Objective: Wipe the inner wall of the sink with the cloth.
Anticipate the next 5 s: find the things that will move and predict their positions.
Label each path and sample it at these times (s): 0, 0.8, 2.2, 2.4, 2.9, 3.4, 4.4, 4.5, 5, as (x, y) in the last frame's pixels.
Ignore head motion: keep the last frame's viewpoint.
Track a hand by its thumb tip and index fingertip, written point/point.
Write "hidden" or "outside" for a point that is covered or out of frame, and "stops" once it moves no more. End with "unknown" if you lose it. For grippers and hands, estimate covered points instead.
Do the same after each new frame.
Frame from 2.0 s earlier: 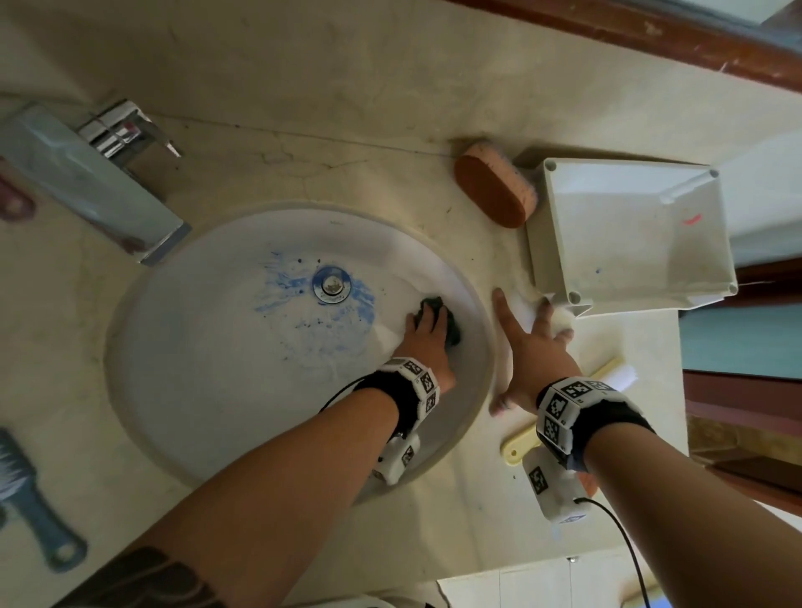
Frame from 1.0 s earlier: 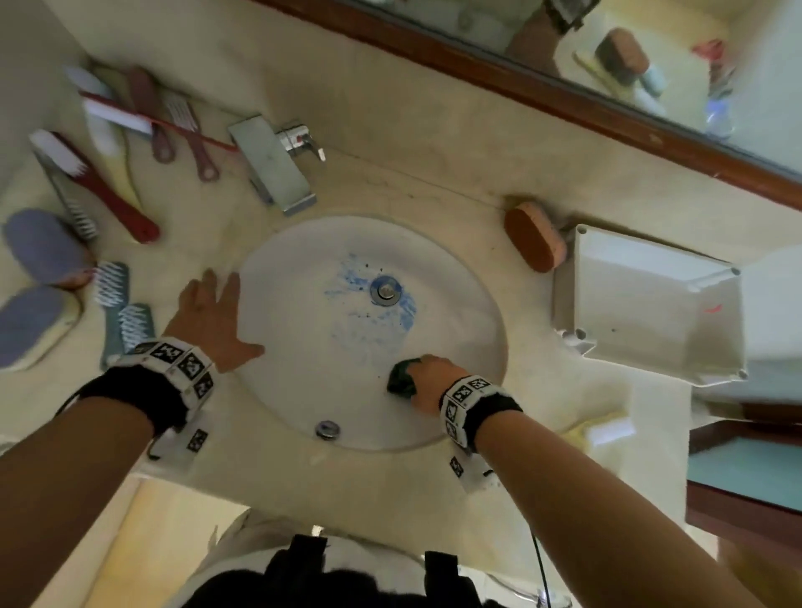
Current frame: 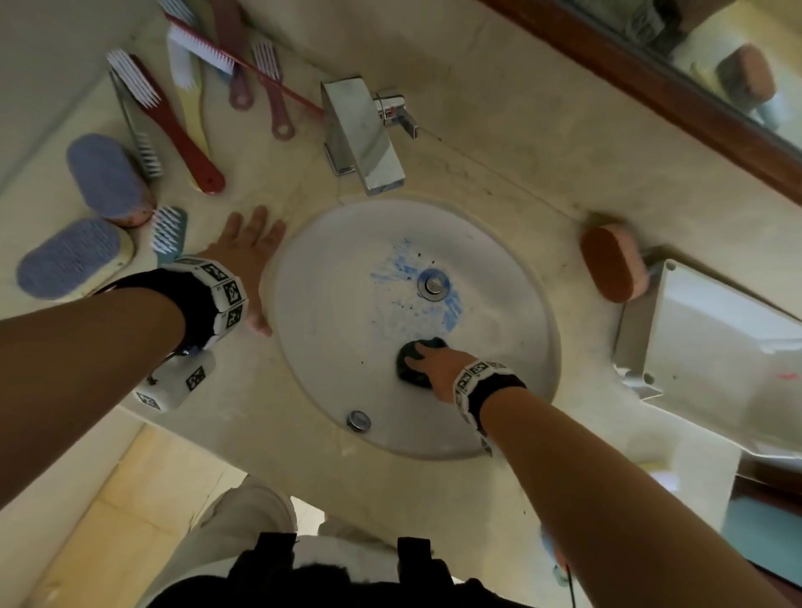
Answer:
dark green cloth: (420, 361) (426, 345) (374, 314) (382, 280) (375, 297) (399, 260) (376, 270) (374, 275) (395, 293)
right hand: (427, 378)/(413, 350) (436, 374)/(408, 336) (374, 351)/(364, 316) (390, 313)/(371, 277) (384, 331)/(365, 294) (408, 293)/(389, 257) (372, 298)/(365, 265) (375, 302)/(365, 269) (394, 311)/(393, 282)

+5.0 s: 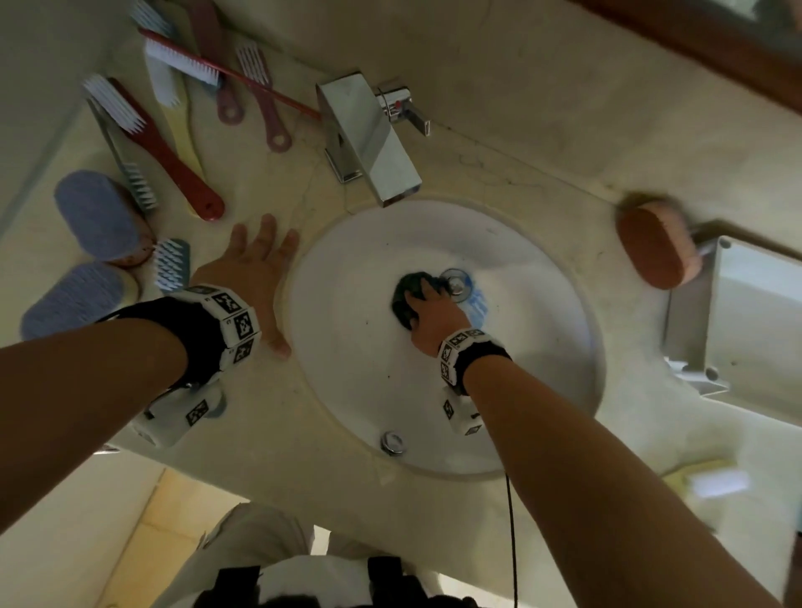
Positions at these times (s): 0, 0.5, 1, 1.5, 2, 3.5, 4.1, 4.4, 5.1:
dark green cloth: (416, 298) (453, 337) (480, 292) (477, 333) (469, 279) (464, 416) (443, 436) (429, 429) (379, 385)
left hand: (288, 359)/(294, 229) (277, 316)/(302, 212) (269, 320)/(304, 209) stops
right hand: (417, 319)/(412, 287) (443, 366)/(450, 327) (457, 319)/(466, 284) (471, 369)/(470, 321) (432, 300)/(465, 267) (500, 435)/(479, 417) (472, 433)/(445, 440) (449, 441)/(442, 443) (395, 408)/(382, 388)

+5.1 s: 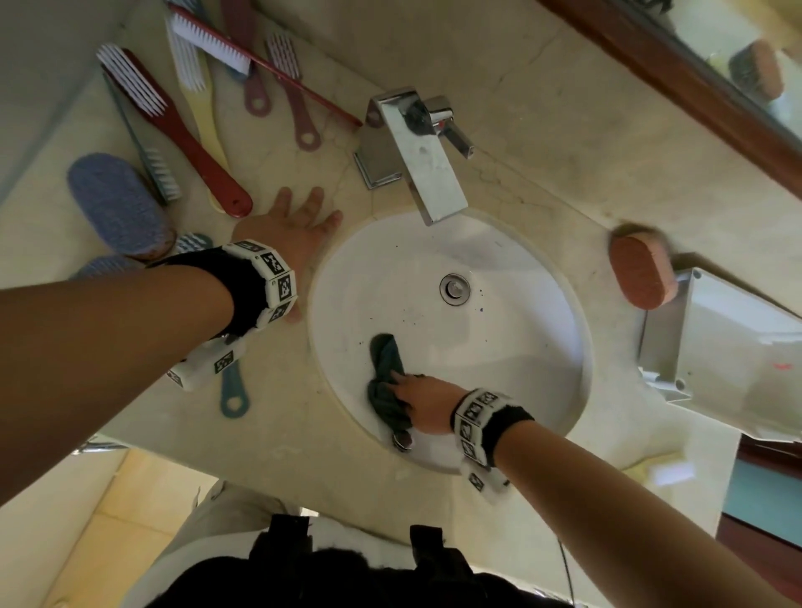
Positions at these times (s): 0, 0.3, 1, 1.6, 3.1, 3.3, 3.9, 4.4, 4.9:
dark green cloth: (386, 384) (368, 371) (367, 311) (418, 318) (341, 298) (360, 306) (378, 274) (445, 276) (428, 263)
left hand: (292, 318)/(335, 208) (291, 320)/(335, 209) (297, 352)/(298, 254) (298, 352)/(300, 251) (295, 331)/(317, 213) (296, 328)/(321, 212) (295, 328)/(321, 212) (296, 331)/(323, 208) (300, 328)/(324, 205)
right hand: (403, 407)/(388, 387) (389, 398)/(366, 365) (375, 316)/(368, 297) (418, 336)/(407, 314) (334, 316)/(323, 288) (376, 341)/(346, 325) (402, 319)/(386, 310) (456, 296)/(441, 271) (437, 284)/(418, 263)

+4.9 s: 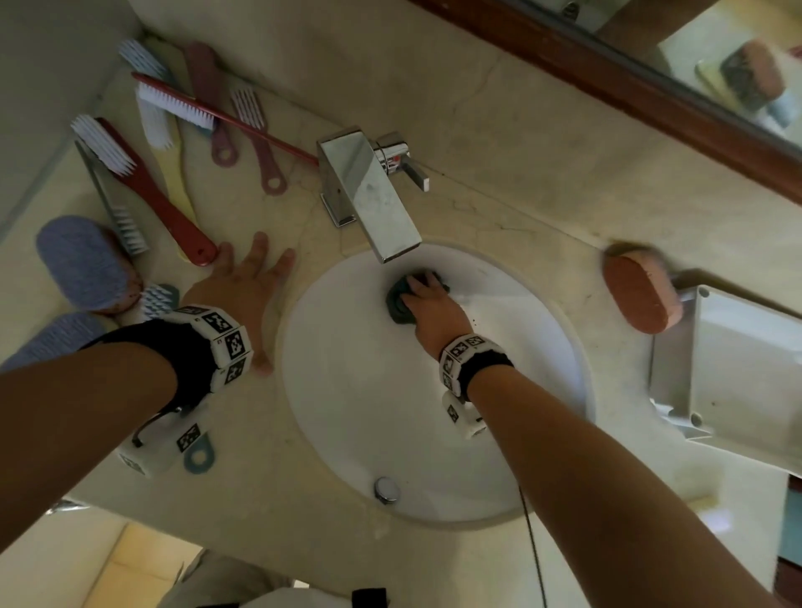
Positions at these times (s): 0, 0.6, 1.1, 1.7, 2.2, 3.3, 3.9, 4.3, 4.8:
dark green cloth: (412, 296) (447, 334) (535, 399) (513, 374) (472, 398) (418, 483) (508, 412) (425, 377) (484, 372)
left hand: (268, 374)/(290, 247) (275, 363)/(294, 242) (271, 348)/(303, 235) (275, 347)/(307, 229) (272, 347)/(312, 224) (276, 310)/(311, 226) (274, 344)/(313, 227) stops
right hand: (422, 317)/(402, 296) (473, 349)/(454, 335) (541, 427)/(550, 397) (514, 388)/(496, 363) (497, 417)/(491, 415) (435, 485)/(410, 486) (518, 423)/(516, 389) (435, 382)/(436, 360) (492, 367)/(503, 357)

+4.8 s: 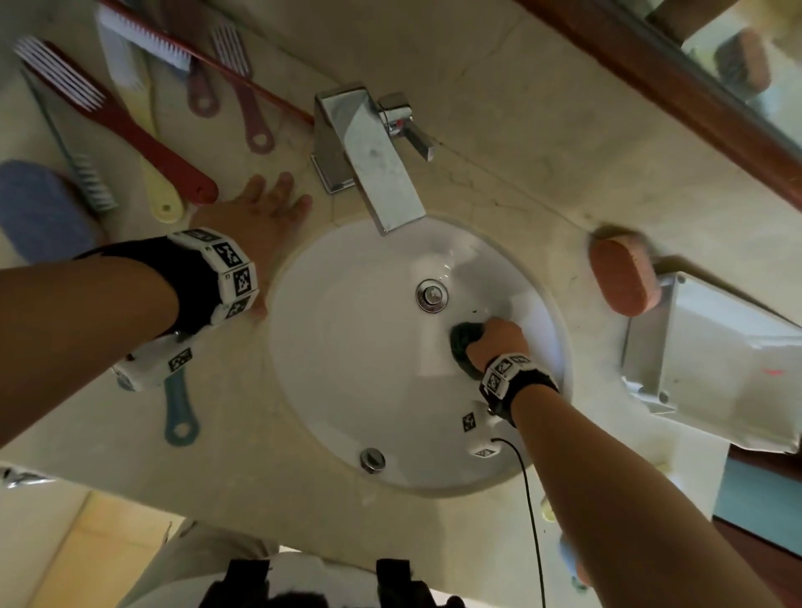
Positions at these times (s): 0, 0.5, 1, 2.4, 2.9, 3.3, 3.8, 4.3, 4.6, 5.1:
dark green cloth: (467, 347) (429, 287) (437, 292) (385, 350) (462, 300) (450, 328) (475, 315) (427, 284) (414, 283) (358, 277)
right hand: (476, 342)/(486, 333) (444, 305)/(440, 279) (445, 309)/(446, 288) (406, 370)/(391, 337) (472, 319)/(472, 296) (457, 341)/(461, 317) (486, 327)/(485, 302) (448, 292)/(437, 270) (423, 295)/(427, 284) (372, 303)/(356, 260)

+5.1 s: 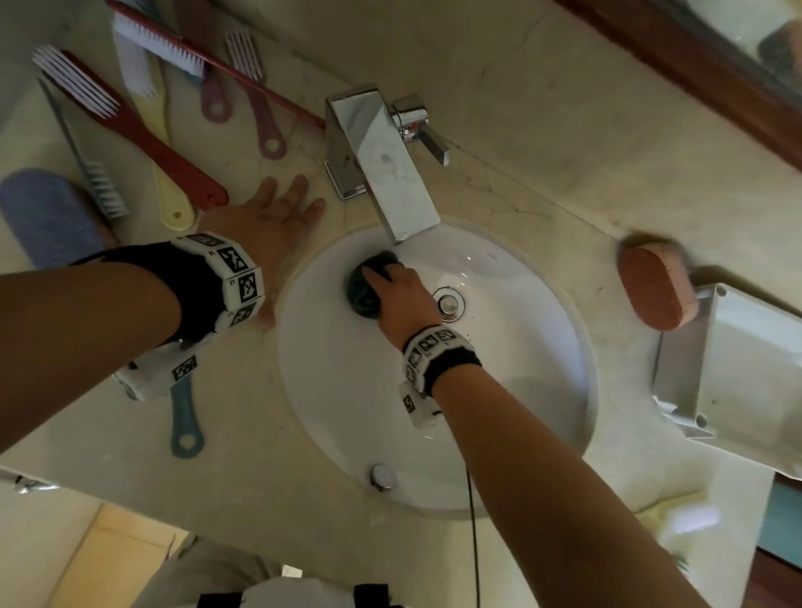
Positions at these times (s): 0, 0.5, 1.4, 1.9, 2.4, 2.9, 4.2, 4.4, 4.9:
dark green cloth: (371, 285) (464, 305) (487, 366) (494, 314) (456, 315) (515, 328) (511, 355) (526, 361) (628, 368)
left hand: (270, 328)/(317, 197) (270, 330)/(319, 197) (274, 329)/(321, 196) (273, 330)/(319, 195) (269, 332)/(320, 196) (268, 331)/(319, 195) (282, 293)/(318, 202) (306, 294)/(332, 220) (461, 365)/(449, 296)
right hand: (385, 312)/(369, 268) (470, 324)/(473, 298) (487, 367)/(492, 360) (509, 317)/(503, 307) (457, 328)/(458, 312) (534, 329)/(523, 310) (525, 361)/(528, 354) (538, 369)/(545, 354) (643, 374)/(652, 354)

